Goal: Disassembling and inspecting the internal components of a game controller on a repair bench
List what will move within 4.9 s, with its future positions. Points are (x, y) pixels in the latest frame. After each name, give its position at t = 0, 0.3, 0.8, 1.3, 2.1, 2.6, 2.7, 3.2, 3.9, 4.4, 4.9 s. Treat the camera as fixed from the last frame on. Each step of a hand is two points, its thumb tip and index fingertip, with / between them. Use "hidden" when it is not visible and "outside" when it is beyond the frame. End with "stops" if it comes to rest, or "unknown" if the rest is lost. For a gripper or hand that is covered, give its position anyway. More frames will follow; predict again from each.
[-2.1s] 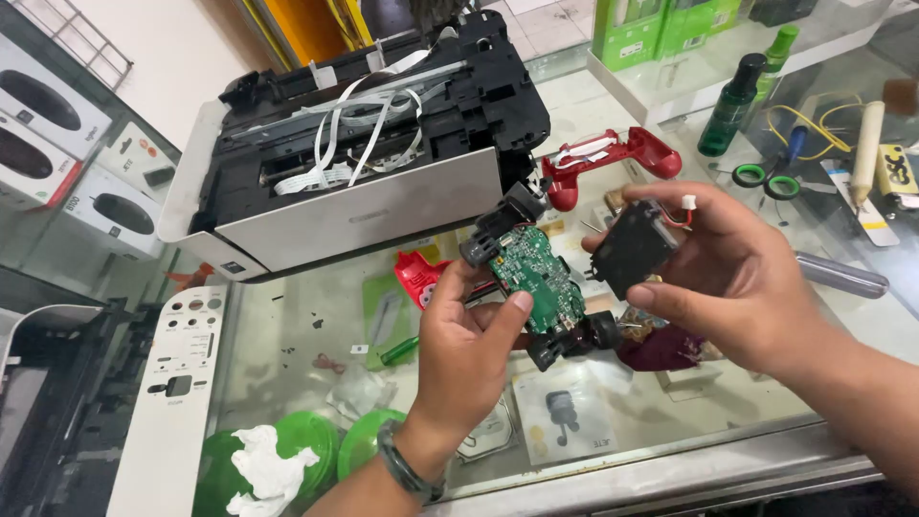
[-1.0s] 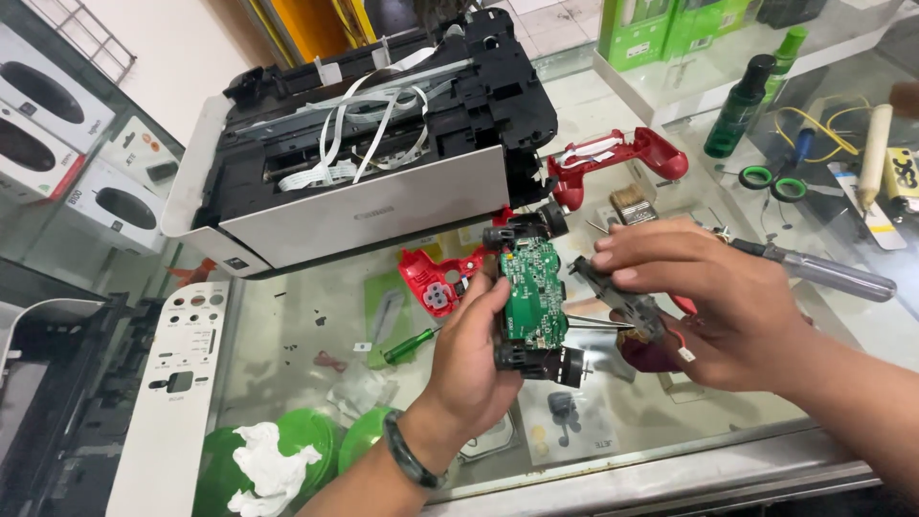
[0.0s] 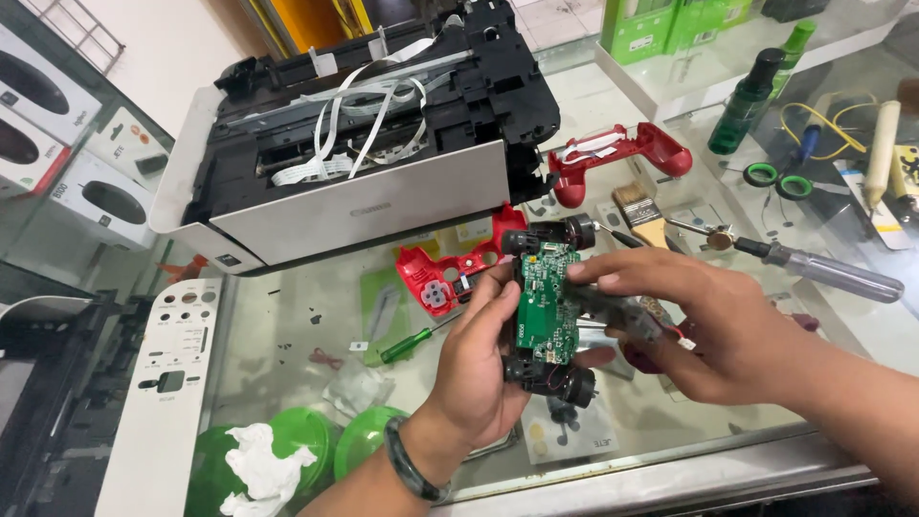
controller circuit board assembly with black frame: (547, 307) (547, 309) (560, 308) (557, 303) (568, 312) (635, 248) (630, 248) (566, 283) (542, 279) (540, 279) (537, 286)
gray battery pack in black holder: (615, 312) (609, 321) (606, 314) (708, 255) (664, 267) (739, 226) (751, 219) (693, 283) hidden hidden hidden
left hand: (517, 283)/(537, 263) (518, 288)/(526, 273) (533, 289)/(545, 265) (558, 324)/(549, 267) (561, 338)/(554, 274) (585, 377)/(529, 245) (593, 393)/(553, 253) (563, 308)/(523, 278) (529, 299)/(461, 244) (529, 289)/(398, 236) (552, 293)/(532, 267)
right hand: (638, 319)/(608, 286) (629, 328)/(599, 296) (646, 340)/(593, 278) (692, 286)/(673, 222) (591, 304)/(611, 215) (665, 220)/(706, 206) (666, 225)/(707, 195) (608, 296)/(644, 250) (619, 290)/(626, 250) (579, 289)/(599, 280) (580, 287)/(601, 285)

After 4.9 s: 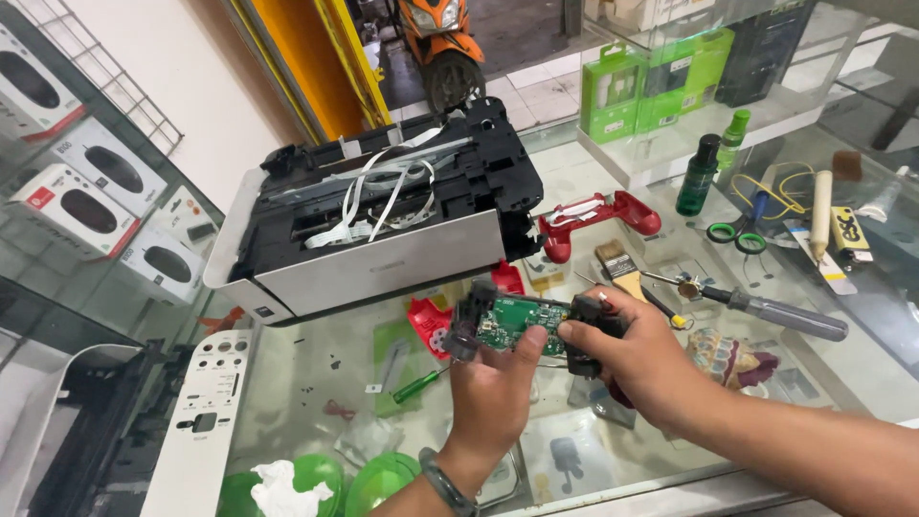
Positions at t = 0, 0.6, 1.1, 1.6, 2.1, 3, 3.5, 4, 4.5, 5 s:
controller circuit board assembly with black frame: (526, 325) (490, 333) (525, 351) (526, 349) (528, 351) (524, 364) (525, 365) (526, 366) (548, 361) (554, 355)
gray battery pack in black holder: hidden (618, 308) (617, 310) (597, 337) (570, 359) (566, 378) (566, 381) (564, 381) (581, 332) (595, 323)
left hand: (536, 329)/(520, 308) (498, 327)/(494, 333) (537, 348)/(506, 304) (537, 352)/(514, 308) (543, 365)/(515, 319) (550, 379)/(518, 343) (552, 383)/(516, 339) (546, 385)/(519, 344) (553, 352)/(531, 324) (552, 361)/(538, 327)
right hand: (563, 326)/(581, 325) (593, 308)/(577, 286) (621, 349)/(619, 270) (603, 370)/(601, 303) (576, 390)/(589, 331) (564, 411)/(582, 368) (564, 414)/(581, 373) (564, 414)/(576, 374) (600, 357)/(580, 314) (608, 345)/(579, 289)

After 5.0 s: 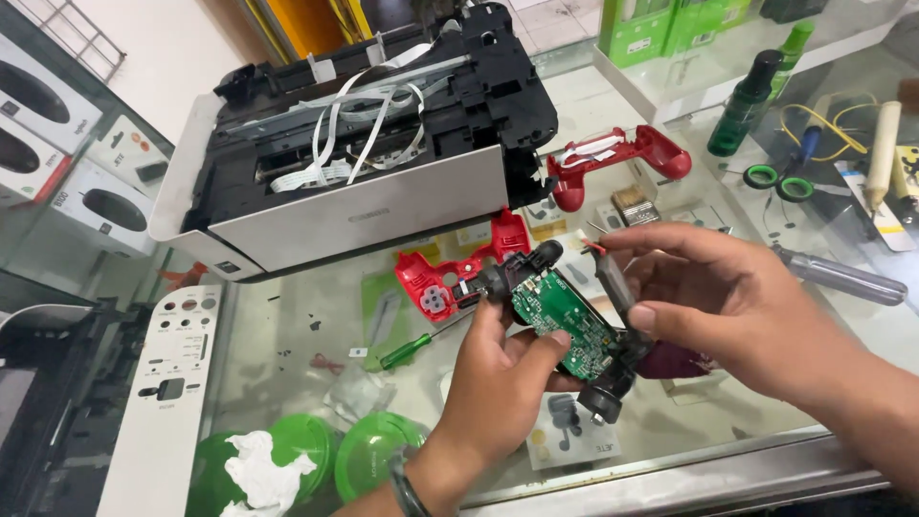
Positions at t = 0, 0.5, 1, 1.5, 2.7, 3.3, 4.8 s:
controller circuit board assembly with black frame: (566, 325) (578, 324) (575, 329) (576, 326) (572, 327) (560, 308) (583, 311)
gray battery pack in black holder: (617, 290) (604, 300) (601, 311) (601, 313) (610, 354) (569, 329) (583, 325)
left hand: (564, 332)/(547, 291) (556, 335)/(570, 289) (554, 338)/(572, 287) (556, 340)/(568, 286) (572, 366)/(584, 308) (541, 328)/(524, 287) (565, 336)/(530, 301)
right hand: (634, 317)/(599, 248) (613, 330)/(601, 272) (602, 342)/(599, 281) (600, 346)/(601, 283) (610, 383)/(616, 323) (621, 338)/(623, 251) (615, 332)/(626, 297)

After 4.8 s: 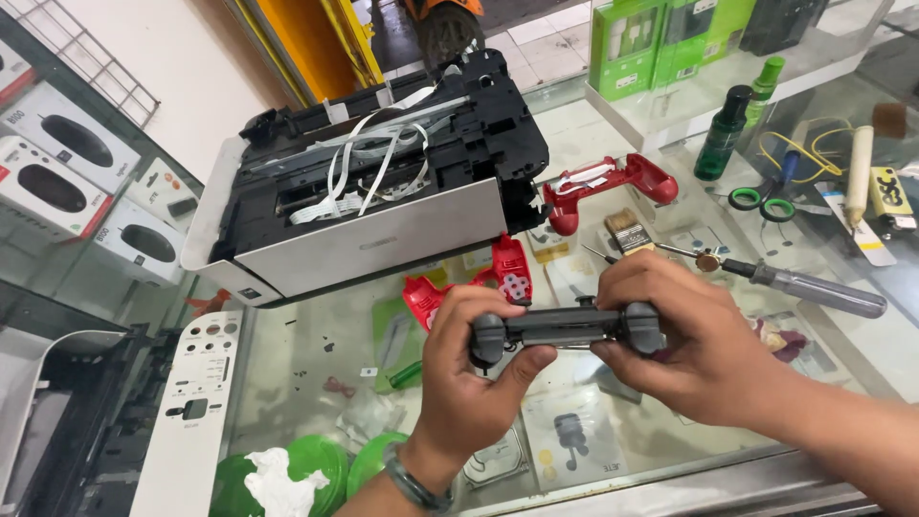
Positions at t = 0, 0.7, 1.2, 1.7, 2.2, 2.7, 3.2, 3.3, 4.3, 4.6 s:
controller circuit board assembly with black frame: (566, 325) (560, 311) (576, 328) (575, 336) (573, 337) (574, 294) stops
gray battery pack in black holder: (566, 337) (563, 325) hidden hidden hidden (577, 313) (575, 312) (574, 317) (576, 310) (572, 317)
left hand: (548, 347)/(517, 316) (550, 333)/(520, 312) (554, 359)/(528, 320) (543, 348)/(523, 335) (535, 344)/(519, 335) (531, 329)/(527, 294) (524, 323)/(479, 287) (523, 329)/(477, 301) (533, 339)/(491, 293) (528, 338)/(488, 295)
right hand: (596, 343)/(605, 311) (585, 329)/(605, 306) (610, 345)/(621, 310) (602, 346)/(626, 318) (599, 346)/(623, 319) (604, 310)/(614, 282) (598, 315)/(603, 284) (597, 317)/(603, 286) (603, 310)/(606, 288) (599, 316)/(614, 304)

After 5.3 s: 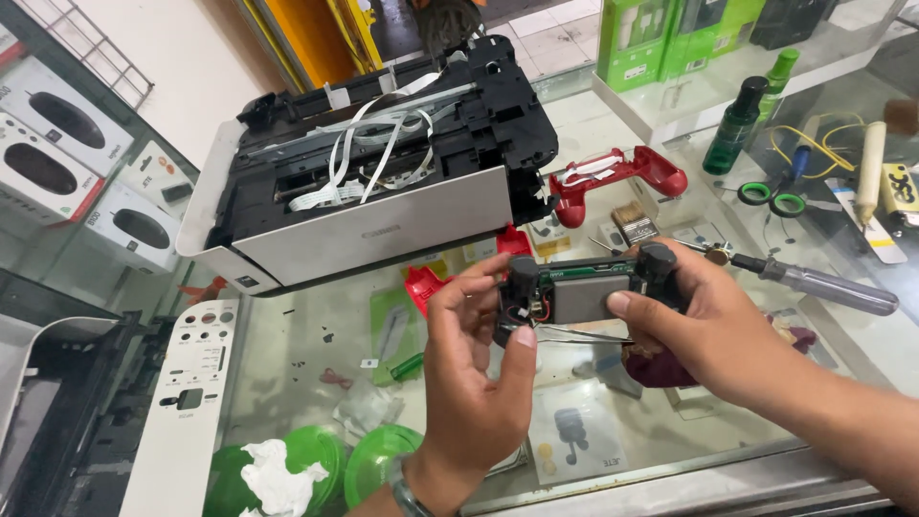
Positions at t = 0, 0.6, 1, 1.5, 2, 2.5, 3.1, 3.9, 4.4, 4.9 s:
controller circuit board assembly with black frame: (589, 279) (598, 266) (591, 275) (587, 279) (578, 326) (585, 344) (583, 349) (588, 342) (589, 370) (589, 376)
gray battery pack in black holder: (589, 299) (591, 285) (585, 293) (583, 301) (576, 337) hidden hidden hidden hidden hidden
left hand: (523, 333)/(496, 288) (542, 307)/(521, 282) (534, 313)/(528, 306) (513, 316)/(504, 304) (567, 351)/(525, 302) (563, 356)/(514, 331) (553, 359)/(522, 340) (564, 370)/(532, 327) (530, 375)/(548, 370) (540, 386)/(555, 392)
right hand: (615, 298)/(634, 291) (620, 292)/(636, 265) (612, 299)/(632, 272) (613, 301)/(624, 282) (605, 347)/(621, 311) (624, 353)/(639, 326) (616, 367)/(639, 333) (620, 355)/(634, 322) (645, 376)/(652, 353) (657, 395)/(636, 376)

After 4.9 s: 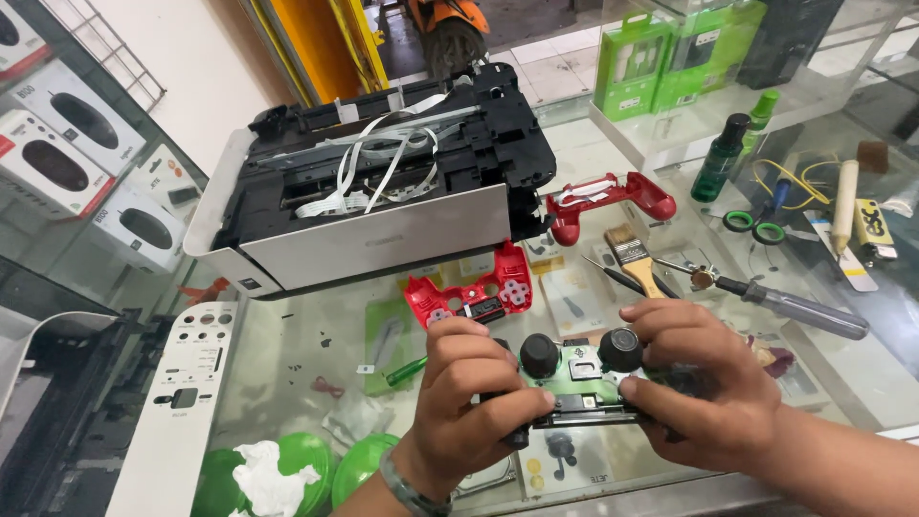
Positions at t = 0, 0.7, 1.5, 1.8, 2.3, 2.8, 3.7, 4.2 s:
controller circuit board assembly with black frame: (582, 382) (587, 389) (603, 418) (605, 418) (601, 417) (581, 353) (575, 317) (573, 324)
left hand: (536, 388)/(550, 395) (541, 408)/(556, 417) (558, 452)/(569, 472) (554, 461)/(571, 476) (542, 459)/(564, 469) (578, 372)/(536, 345) (580, 387)/(520, 280) (552, 346)/(505, 278)
right hand: (645, 403)/(625, 385) (609, 397)/(607, 396) (630, 445)/(656, 433) (630, 439)/(648, 439) (631, 426)/(659, 415) (604, 370)/(607, 327) (606, 304)/(607, 281) (601, 299)/(595, 300)

